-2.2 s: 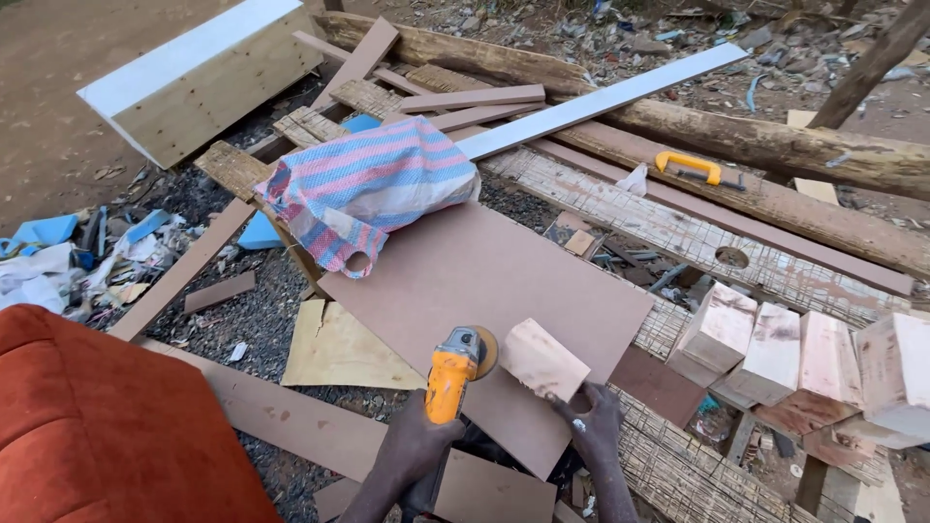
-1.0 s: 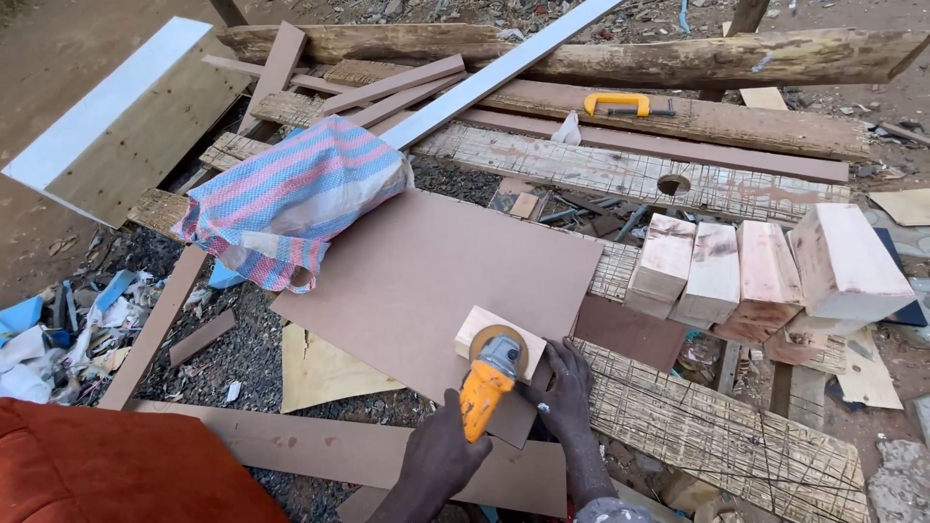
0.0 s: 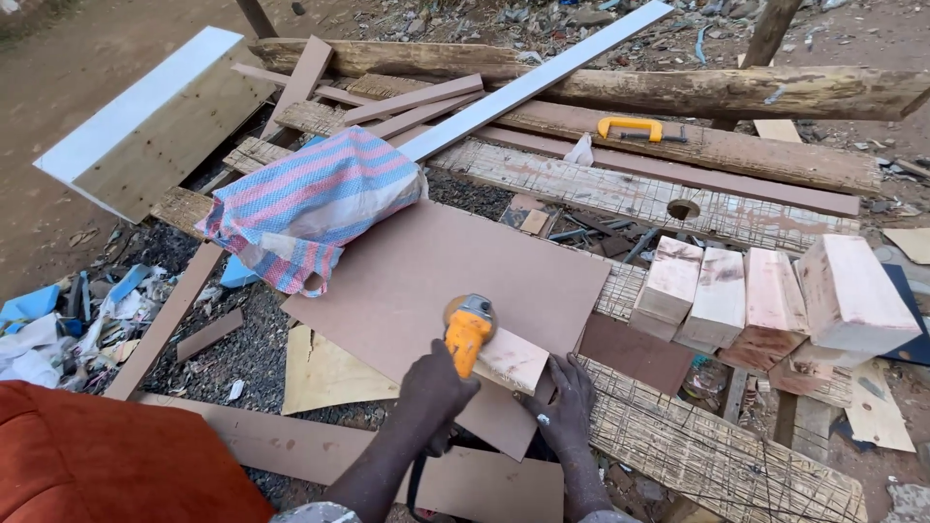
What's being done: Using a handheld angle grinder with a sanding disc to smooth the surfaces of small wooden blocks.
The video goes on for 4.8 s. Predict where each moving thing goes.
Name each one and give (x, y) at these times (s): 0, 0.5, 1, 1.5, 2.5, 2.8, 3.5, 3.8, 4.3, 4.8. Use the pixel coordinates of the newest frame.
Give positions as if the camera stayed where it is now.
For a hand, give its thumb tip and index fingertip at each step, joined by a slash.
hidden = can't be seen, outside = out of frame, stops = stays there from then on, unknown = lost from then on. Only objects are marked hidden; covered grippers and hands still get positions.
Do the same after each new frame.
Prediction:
orange angle grinder: (465, 336) (508, 349) (476, 363) (479, 371) (498, 385) (482, 364) (454, 334) (484, 348) (449, 381) (481, 380)
left hand: (477, 383)/(446, 359) (517, 400)/(484, 368) (481, 420)/(452, 387) (486, 427)/(453, 390) (504, 442)/(472, 402) (492, 422)/(459, 391) (467, 382)/(436, 363) (493, 400)/(461, 376) (458, 435)/(428, 410) (491, 435)/(457, 404)

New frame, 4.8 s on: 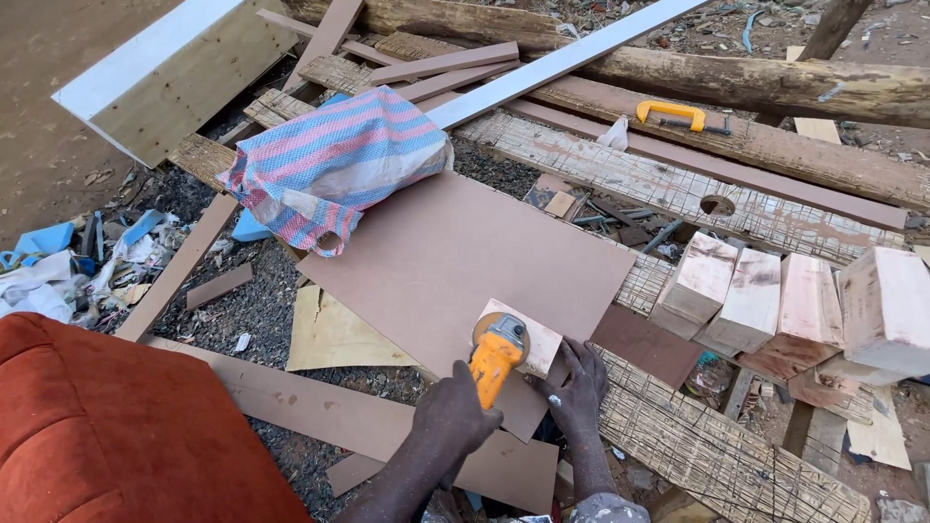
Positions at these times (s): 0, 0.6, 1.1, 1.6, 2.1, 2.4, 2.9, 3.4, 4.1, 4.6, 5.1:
orange angle grinder: (494, 359) (406, 350) (458, 344) (518, 351) (531, 340) (520, 334) (489, 332) (417, 322) (464, 322) (508, 327) (517, 344)
left hand: (500, 415)/(467, 380) (425, 400)/(394, 382) (459, 398)/(432, 377) (513, 406)/(488, 372) (528, 394)/(502, 354) (521, 390)/(491, 354) (491, 388)/(465, 354) (432, 367)/(403, 351) (466, 370)/(441, 354) (510, 377)/(485, 350) (510, 400)/(490, 364)

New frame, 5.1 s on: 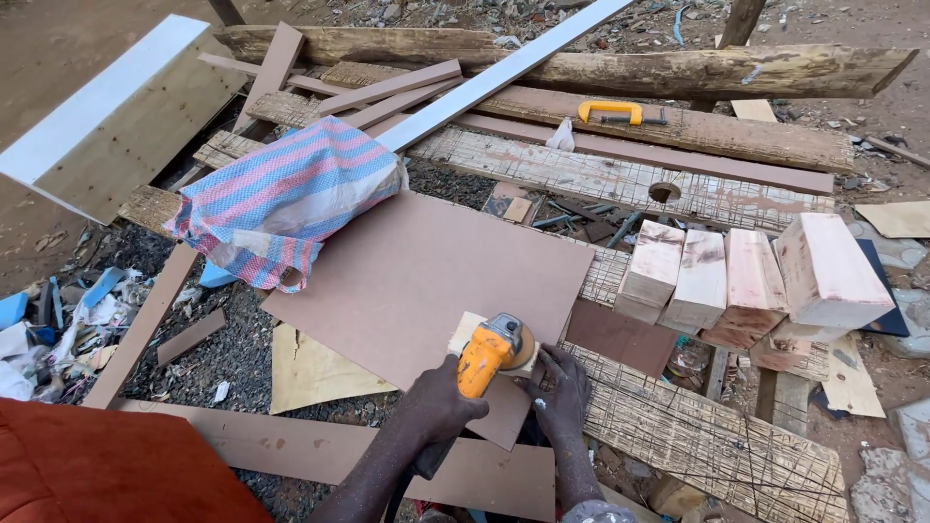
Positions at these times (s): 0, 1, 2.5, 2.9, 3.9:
orange angle grinder: (485, 353) (488, 381) (427, 360) (479, 362) (438, 334)
left hand: (484, 409)/(462, 376) (494, 440)/(462, 398) (444, 408)/(414, 391) (490, 414)/(456, 380) (444, 383)/(420, 365)
right hand: (521, 378)/(537, 348) (525, 378)/(538, 347) (524, 379)/(541, 347) (527, 378)/(542, 348) (506, 397)/(540, 349)

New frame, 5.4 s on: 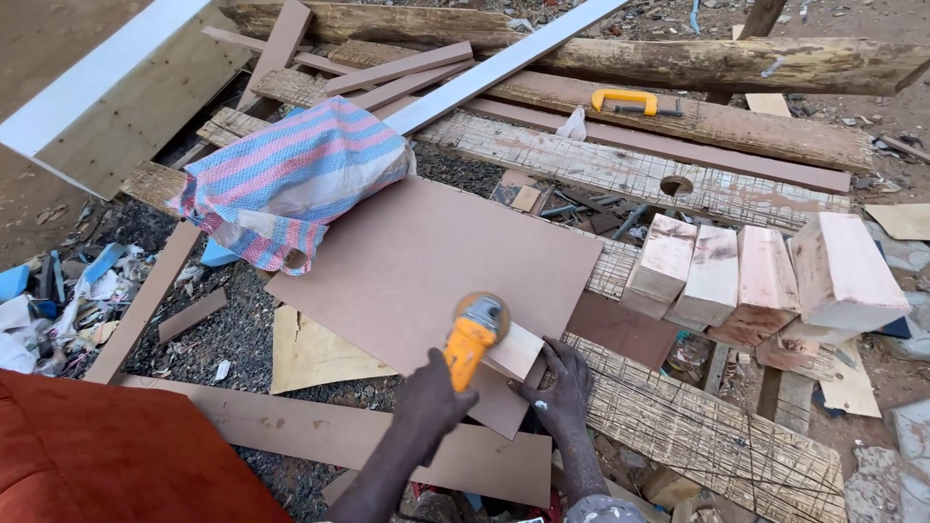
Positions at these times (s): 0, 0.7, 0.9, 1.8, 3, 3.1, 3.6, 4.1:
orange angle grinder: (469, 340) (442, 347) (486, 374) (425, 340) (465, 340) (478, 358) (370, 352) (448, 313)
small pale tapered wooden block: (510, 349) (503, 344) (493, 339) (499, 341) (507, 348) (499, 342) (502, 334) (505, 337)
left hand: (477, 398)/(442, 364) (445, 400)/(419, 382) (490, 432)/(456, 384) (437, 389)/(412, 372) (474, 393)/(443, 367) (485, 416)/(453, 382) (396, 394)/(364, 388) (456, 356)/(433, 344)
right hand: (511, 384)/(541, 342) (511, 384)/(540, 342) (512, 382)/(541, 342) (511, 384)/(539, 342) (512, 384)/(540, 341) (514, 384)/(541, 341) (536, 346)/(538, 380) (523, 372)/(547, 341)

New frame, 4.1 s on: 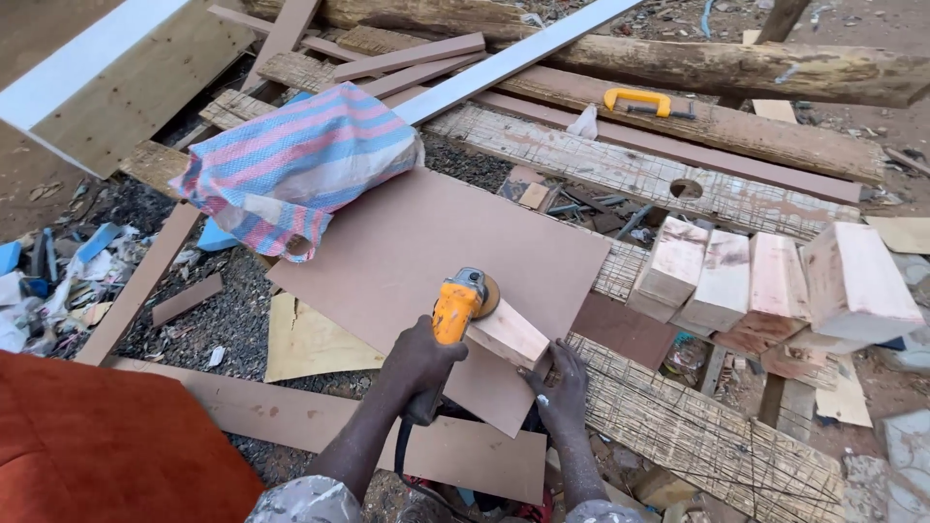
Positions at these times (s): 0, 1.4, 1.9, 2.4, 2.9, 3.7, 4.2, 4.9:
orange angle grinder: (455, 308) (526, 351) (458, 328) (434, 347) (501, 357) (401, 354) (475, 365) (439, 338)
small pale tapered wooden block: (509, 334) (499, 330) (511, 346) (515, 337) (508, 334) (516, 339) (528, 353) (507, 346)
left hand: (462, 351)/(438, 339) (527, 405)/(499, 373) (464, 377)/(438, 361) (449, 394)/(420, 375) (504, 412)/(474, 370) (417, 395)/(394, 385) (479, 419)/(455, 390) (447, 388)/(421, 371)
right hand: (525, 370)/(551, 339) (535, 366)/(544, 353) (529, 375)/(550, 345) (534, 367)/(549, 344) (533, 365)/(543, 345) (524, 402)/(569, 335) (531, 371)/(546, 342) (527, 377)/(549, 335)

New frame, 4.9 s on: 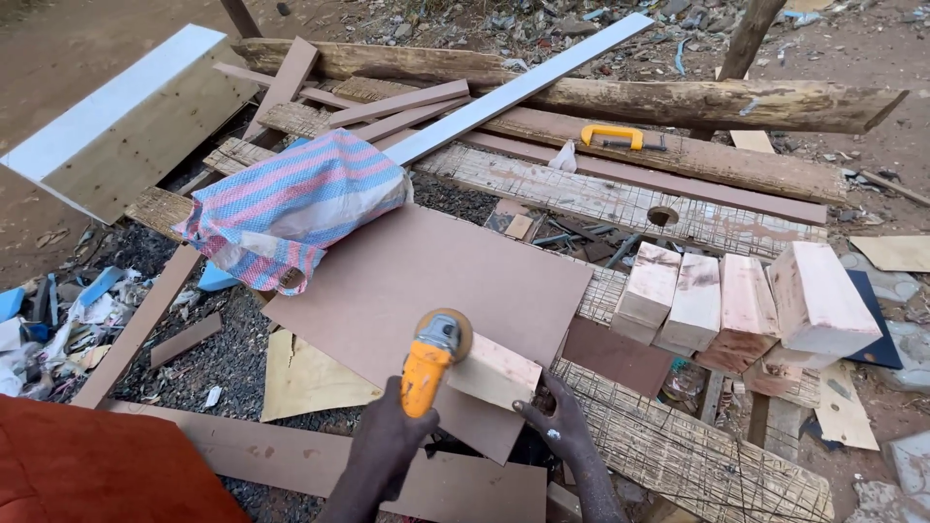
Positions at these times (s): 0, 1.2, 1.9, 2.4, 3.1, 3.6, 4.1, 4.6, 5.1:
orange angle grinder: (426, 366) (435, 370) (509, 372) (409, 352) (496, 371) (355, 362) (384, 368) (474, 368) (434, 361)
small pale tapered wooden block: (496, 373) (519, 352) (494, 346) (504, 355) (501, 348) (501, 357) (491, 380) (507, 370) (496, 368)
left hand: (434, 415)/(409, 399) (443, 418)/(423, 399) (504, 425)/(483, 392) (418, 395)/(391, 383) (499, 420)/(475, 389) (376, 397)/(354, 398) (400, 409)/(381, 400) (472, 421)/(453, 399) (437, 410)/(414, 396)
right hand: (514, 403)/(536, 361) (525, 378)/(552, 357) (523, 378)/(542, 356) (520, 382)/(549, 355) (522, 376)/(544, 353) (523, 375)/(550, 355) (506, 415)/(535, 367) (524, 379)/(536, 359) (523, 379)/(537, 356)

